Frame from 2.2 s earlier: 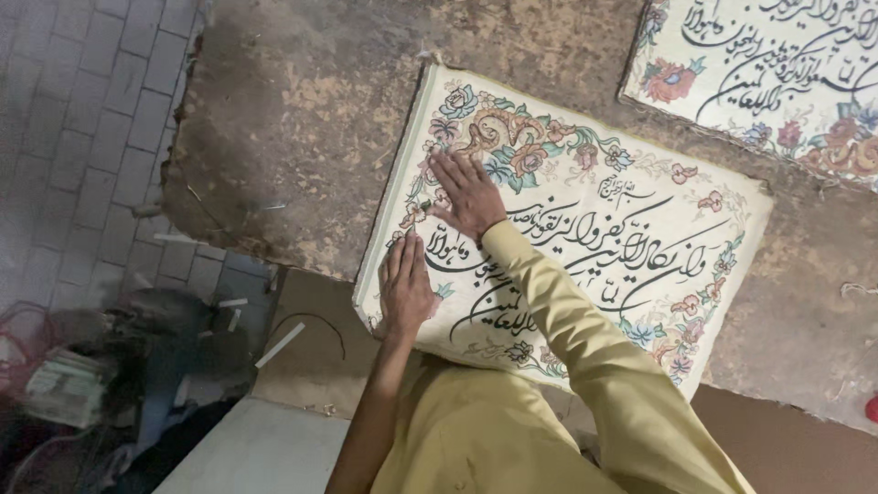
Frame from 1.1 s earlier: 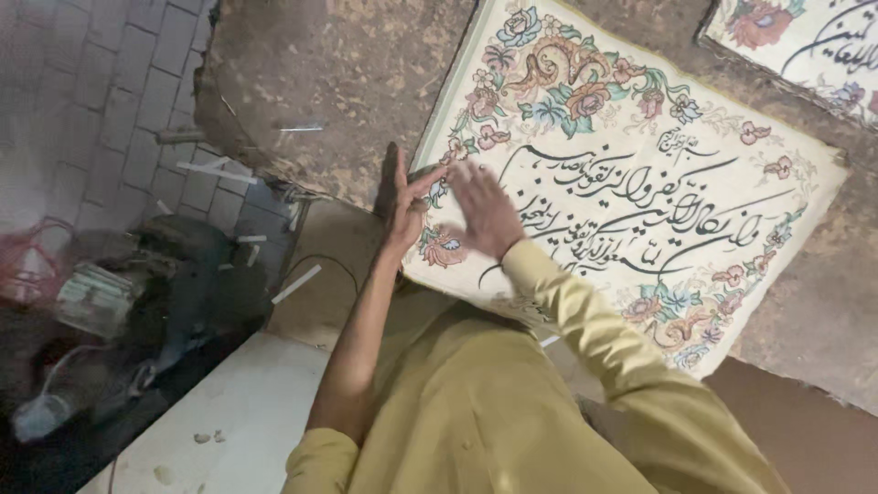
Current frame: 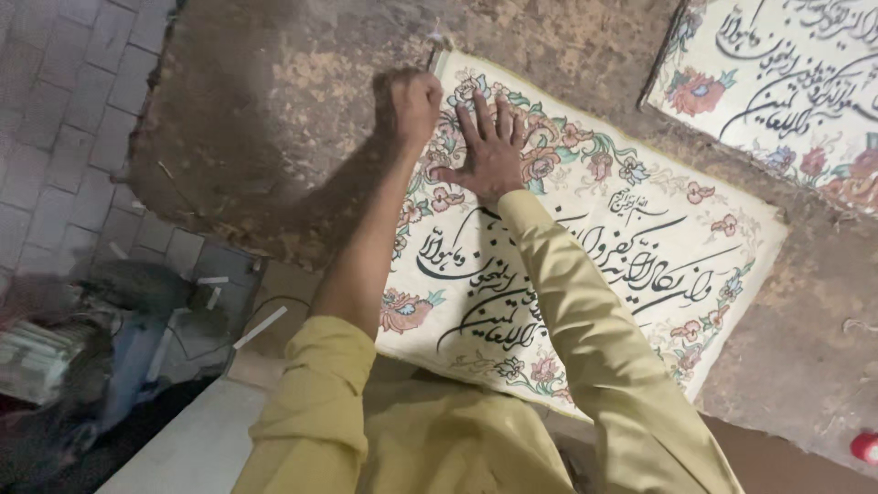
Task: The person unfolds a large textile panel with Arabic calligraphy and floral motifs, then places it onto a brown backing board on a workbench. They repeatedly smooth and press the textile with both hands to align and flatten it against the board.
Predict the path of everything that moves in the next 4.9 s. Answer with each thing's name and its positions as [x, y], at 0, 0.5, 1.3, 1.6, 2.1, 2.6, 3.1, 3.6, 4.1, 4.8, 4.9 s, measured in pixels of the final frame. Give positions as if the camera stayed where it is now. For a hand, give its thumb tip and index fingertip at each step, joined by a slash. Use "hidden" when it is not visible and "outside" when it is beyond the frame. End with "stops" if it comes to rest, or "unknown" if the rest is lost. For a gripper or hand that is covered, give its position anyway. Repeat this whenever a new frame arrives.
cream textile panel with Arabic calligraphy and floral border: [573, 240] [576, 241] [562, 229] [563, 224] [558, 219] [554, 228] [547, 234] [545, 234] [545, 234] [569, 243] [564, 243]
left hand: [440, 87]/[439, 88] [445, 70]/[435, 70] [421, 146]/[416, 148] [405, 191]/[399, 192] [398, 218]/[391, 218] [381, 266]/[372, 265] [371, 288]/[363, 289] [362, 302]/[354, 307] [360, 327]/[352, 317] [401, 237]/[408, 210] [398, 240]/[407, 212]
right hand: [423, 176]/[457, 96] [422, 191]/[455, 105] [436, 184]/[472, 102] [437, 184]/[473, 103] [417, 227]/[417, 175] [405, 261]/[418, 176] [386, 258]/[421, 169] [388, 256]/[422, 167] [386, 258]/[419, 167] [413, 209]/[423, 151] [420, 173]/[435, 109]

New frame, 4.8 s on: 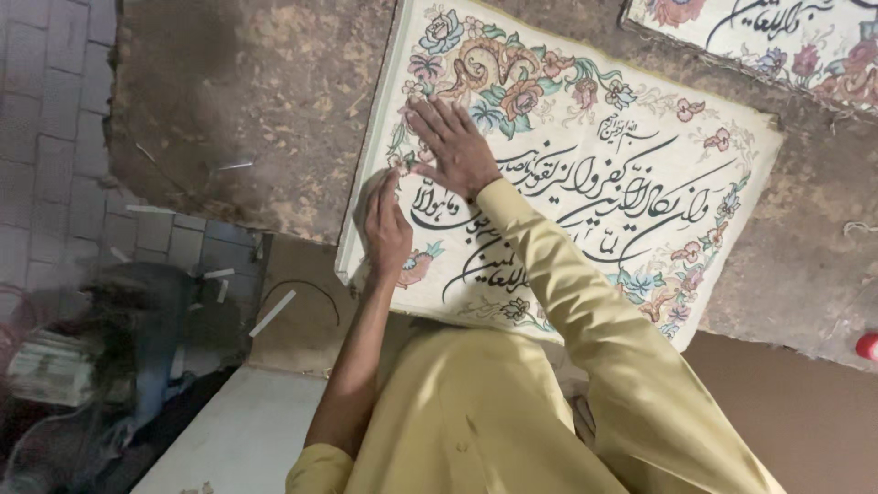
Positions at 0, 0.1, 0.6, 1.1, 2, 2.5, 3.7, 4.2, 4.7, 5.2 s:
cream textile panel with Arabic calligraphy and floral border: [560, 178] [554, 179] [564, 184] [563, 202] [553, 197] [549, 205] [549, 213] [551, 212] [551, 213] [546, 217]
left hand: [390, 195]/[393, 166] [388, 199]/[392, 168] [375, 190]/[366, 158] [400, 194]/[380, 163] [394, 279]/[394, 268] [482, 295]/[480, 282] [468, 296]/[465, 284] [476, 293]/[467, 282] [474, 294]/[471, 283] [490, 308]/[489, 289]
right hand: [398, 165]/[400, 104] [400, 127]/[406, 57] [387, 162]/[395, 102] [394, 327]/[391, 304] [515, 304]/[526, 291] [513, 304]/[519, 291] [504, 301]/[502, 289] [483, 298]/[491, 294] [481, 301]/[485, 298] [521, 302]/[523, 298]

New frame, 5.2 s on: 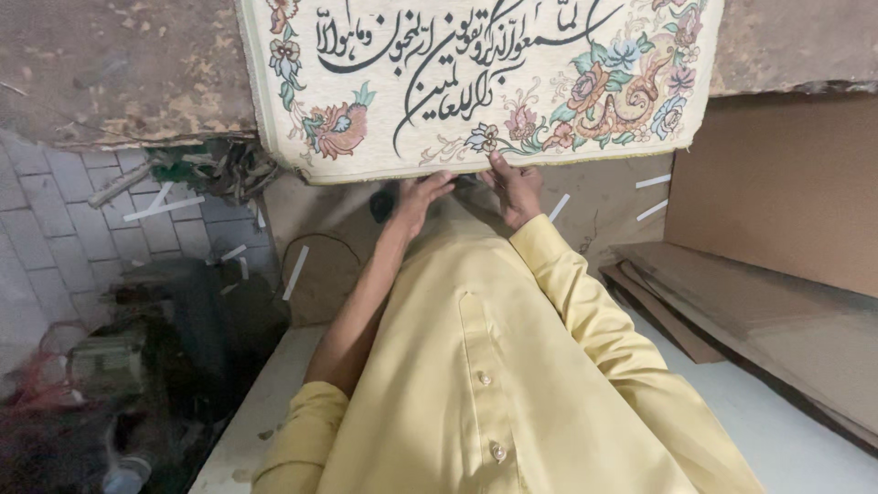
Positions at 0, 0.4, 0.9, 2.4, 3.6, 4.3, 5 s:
cream textile panel with Arabic calligraphy and floral border: [480, 14] [480, 18] [475, 19] [467, 11] [464, 15] outside outside
left hand: [456, 153]/[454, 139] [481, 146]/[476, 138] [497, 143]/[485, 134] [537, 163]/[532, 152] [593, 129]/[567, 114] stops
right hand: [486, 131]/[489, 129] [479, 138]/[482, 135] [482, 142]/[484, 129] [641, 130]/[635, 123] [610, 120]/[610, 115] [654, 114]/[649, 104] [677, 110]/[664, 106]

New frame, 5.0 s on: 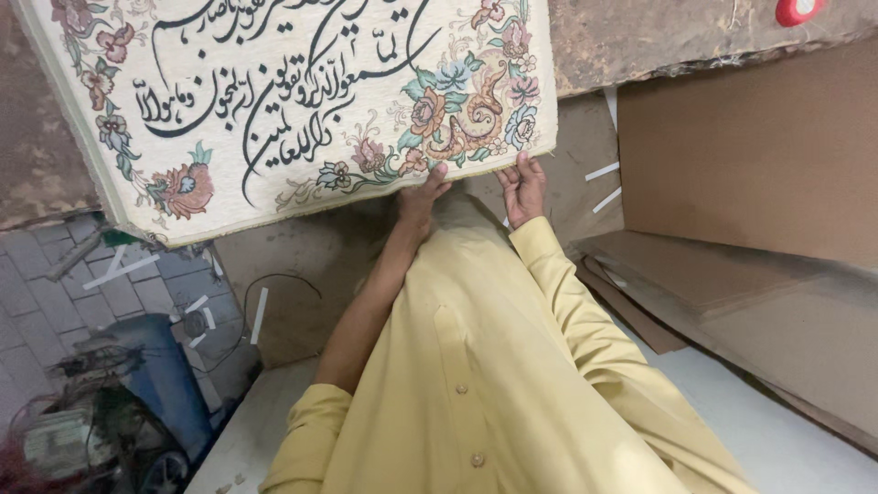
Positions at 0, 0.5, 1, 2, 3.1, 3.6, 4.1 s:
cream textile panel with Arabic calligraphy and floral border: [295, 44] [304, 21] [305, 15] [291, 36] [294, 29] stops
left hand: [453, 146]/[433, 133] [450, 148]/[432, 138] [452, 149]/[433, 137] [453, 148]/[440, 135] [451, 146]/[436, 133] [458, 173]/[459, 168] [176, 135]/[122, 112]
right hand: [525, 119]/[515, 116] [525, 114]/[523, 115] [526, 115]/[527, 121] [527, 121]/[522, 110] [522, 121]/[527, 112] [519, 127]/[548, 124] [295, 180]/[271, 129]

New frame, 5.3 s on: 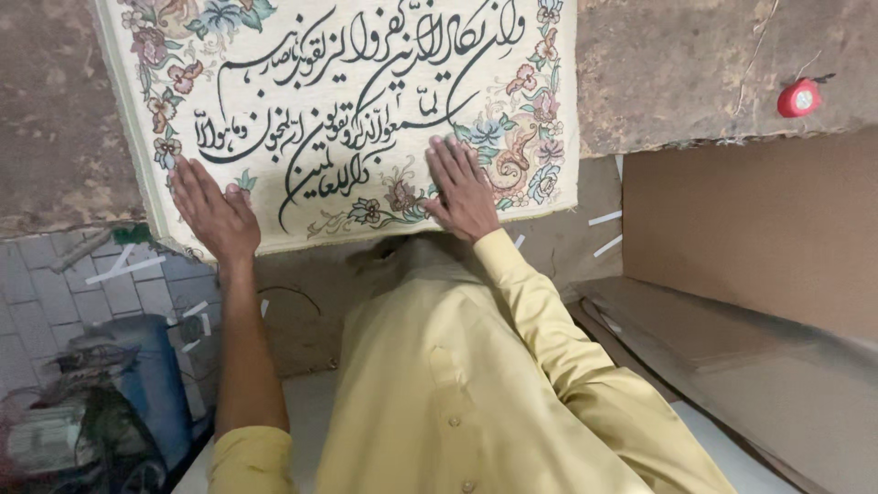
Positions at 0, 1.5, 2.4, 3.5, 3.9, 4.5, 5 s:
cream textile panel with Arabic calligraphy and floral border: [350, 80] [360, 78] [362, 94] [355, 90] [354, 94] [354, 85] [346, 80]
left hand: [229, 173]/[186, 145] [303, 156]/[274, 123] [332, 160]/[322, 120] [342, 145]/[336, 114] [339, 146]/[333, 114] [336, 145]/[332, 115] [331, 146]/[325, 113]
right hand: [431, 193]/[450, 139] [325, 130]/[302, 58] [366, 193]/[360, 147] outside [410, 134]/[427, 66] [403, 89]/[427, 15] [369, 103]/[405, 39]

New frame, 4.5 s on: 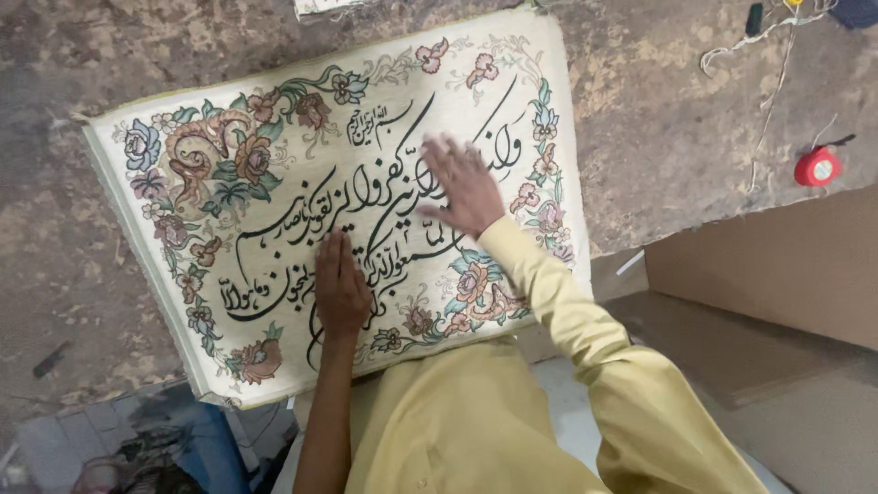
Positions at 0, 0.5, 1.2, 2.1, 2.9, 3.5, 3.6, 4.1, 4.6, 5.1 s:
cream textile panel with Arabic calligraphy and floral border: [362, 206] [354, 209] [378, 204] [385, 198] [351, 202] [370, 197] [368, 203] [379, 205] [379, 211] [370, 208]
left hand: [353, 263]/[344, 235] [347, 265]/[338, 234] [403, 262]/[382, 226] [229, 310]/[207, 292] [249, 299]/[238, 280] [280, 291]/[255, 262] [277, 291]/[252, 263] [267, 292]/[243, 264] [266, 293]/[241, 267] [263, 260]/[245, 230]
right hand: [409, 201]/[423, 128] [379, 235]/[405, 164] [440, 240]/[470, 192] [299, 344]/[266, 305] [247, 298]/[212, 246] [265, 141]/[247, 70] [283, 214]/[246, 151] [332, 117]/[312, 50] [360, 186]/[353, 123] [303, 246]/[299, 191]

